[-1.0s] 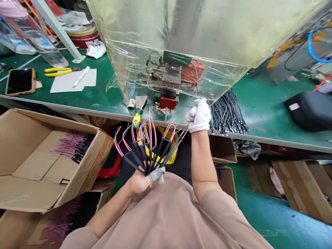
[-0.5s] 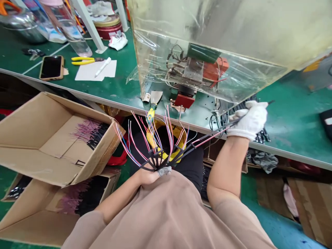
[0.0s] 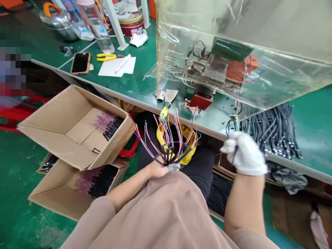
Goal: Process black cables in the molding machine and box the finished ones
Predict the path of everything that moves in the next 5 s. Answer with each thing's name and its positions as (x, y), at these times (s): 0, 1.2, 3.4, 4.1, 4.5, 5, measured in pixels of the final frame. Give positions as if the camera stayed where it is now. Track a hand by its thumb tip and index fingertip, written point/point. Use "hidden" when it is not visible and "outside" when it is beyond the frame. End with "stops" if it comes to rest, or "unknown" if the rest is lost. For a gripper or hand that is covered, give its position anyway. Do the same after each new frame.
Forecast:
bunch of black cables with pink wire ends: (168, 144) (163, 156) hidden hidden (147, 83) (147, 83)
left hand: (181, 168)/(176, 171) (172, 174)/(167, 180) unknown

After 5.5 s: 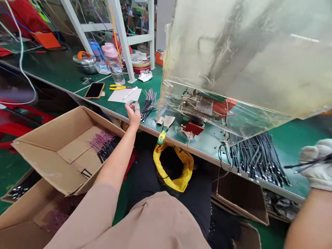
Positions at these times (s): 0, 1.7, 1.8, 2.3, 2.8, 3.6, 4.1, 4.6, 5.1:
first pair of black cables: (307, 165) (257, 180) (257, 179) (255, 173) (266, 160) (190, 141) (190, 134) (191, 134) (187, 132)
scraper with yellow-green handle: (164, 131) hidden hidden hidden hidden (166, 129) (166, 128) (166, 128) (168, 123)
right hand: (331, 149)/outside (276, 193)/(252, 169) (275, 192)/(251, 169) (272, 189)/(243, 165) (249, 178)/(227, 164) (189, 136)/(188, 138) (188, 124)/(185, 124) (189, 124)/(187, 123) (224, 143)/(222, 142)

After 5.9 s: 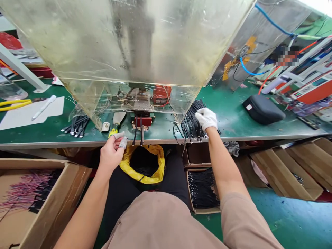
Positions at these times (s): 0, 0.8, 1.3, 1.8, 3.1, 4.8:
first pair of black cables: (139, 129) (140, 127) (113, 146) (62, 170) (68, 166) (123, 180)
second pair of black cables: hidden (201, 122) (200, 119) (147, 141) (145, 130) (147, 125)
right hand: (196, 114)/(197, 113) (198, 113)/(197, 112) (188, 128)/(189, 122) (143, 153)/(144, 151) (140, 121)/(136, 122) (156, 143)/(157, 145)

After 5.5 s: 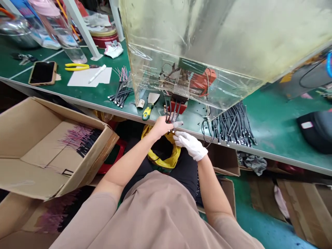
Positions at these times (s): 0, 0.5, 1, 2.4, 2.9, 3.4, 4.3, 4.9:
first pair of black cables: (168, 112) (161, 128) (162, 145) hidden hidden hidden hidden hidden
second pair of black cables: (176, 112) (174, 120) (176, 141) (108, 83) (184, 123) (184, 123) (182, 122) (184, 117)
left hand: (184, 122)/(178, 124) (171, 141)/(168, 154) (167, 162)/(163, 173) (106, 88)/(110, 92) (167, 152)/(168, 155) (170, 159)/(173, 159) (178, 146)/(180, 146) (183, 132)/(185, 131)
right hand: (177, 137)/(176, 133) (184, 115)/(175, 119) (196, 101)/(187, 109) (208, 139)/(205, 132) (191, 141)/(175, 132) (181, 121)/(180, 119) (182, 107)/(180, 109) (180, 107)/(179, 110)

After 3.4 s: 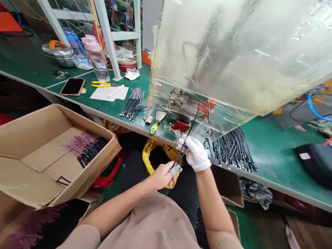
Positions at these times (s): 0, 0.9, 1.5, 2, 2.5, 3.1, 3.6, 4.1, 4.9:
second pair of black cables: (186, 142) (185, 140) (187, 135) (187, 134) (187, 134) (186, 141) (190, 151) (193, 179) (143, 132)
left hand: (172, 176)/(175, 177) (181, 164)/(182, 164) (185, 150)/(188, 149) (187, 147)/(189, 146) (187, 146)/(188, 145) (183, 154)/(183, 158) (185, 166)/(182, 173) (178, 201)/(172, 212) (148, 160)/(152, 151)
right hand: (186, 140)/(184, 138) (187, 127)/(185, 129) (184, 127)/(184, 129) (186, 126)/(184, 126) (186, 124)/(185, 126) (189, 124)/(187, 128) (203, 123)/(198, 131) (246, 133)/(231, 137) (177, 162)/(185, 169)

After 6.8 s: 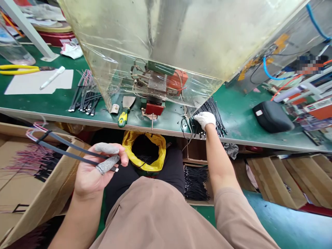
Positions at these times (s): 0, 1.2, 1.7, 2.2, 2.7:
second pair of black cables: (67, 147) hidden (103, 125) (84, 135) (62, 136)
third pair of black cables: hidden hidden hidden (155, 127) (153, 120)

